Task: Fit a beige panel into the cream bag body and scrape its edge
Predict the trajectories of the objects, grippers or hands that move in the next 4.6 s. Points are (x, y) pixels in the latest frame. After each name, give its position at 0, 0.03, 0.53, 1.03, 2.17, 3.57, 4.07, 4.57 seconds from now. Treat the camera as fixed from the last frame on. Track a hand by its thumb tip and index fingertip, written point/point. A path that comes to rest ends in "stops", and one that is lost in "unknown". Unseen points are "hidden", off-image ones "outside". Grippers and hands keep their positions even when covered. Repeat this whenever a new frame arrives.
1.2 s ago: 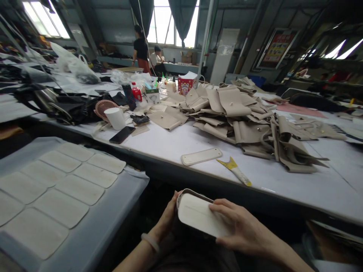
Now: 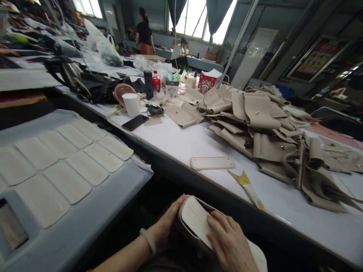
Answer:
cream oval bag body: (213, 240) (213, 239) (211, 232) (209, 227) (206, 221) (225, 244) (226, 244) (222, 235)
rounded pale beige panel: (209, 228) (209, 227) (208, 224) (207, 221) (207, 221) (221, 236) (223, 234) (219, 230)
left hand: (185, 194)/(196, 200) (185, 194)/(196, 200) (186, 200)/(193, 198) (177, 195)/(187, 204) unknown
right hand: (211, 232)/(206, 218) (211, 232)/(206, 219) (205, 230)/(201, 212) (200, 224)/(199, 214) (199, 224)/(193, 206) (207, 221)/(197, 211) (210, 224)/(199, 216) (204, 223)/(195, 213)

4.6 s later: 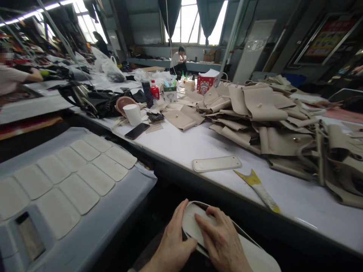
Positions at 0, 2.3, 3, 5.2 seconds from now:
cream oval bag body: (226, 243) (226, 249) stops
rounded pale beige panel: (224, 238) (226, 246) stops
right hand: (208, 230)/(197, 219) (196, 230)/(192, 214) (196, 230)/(193, 214) unknown

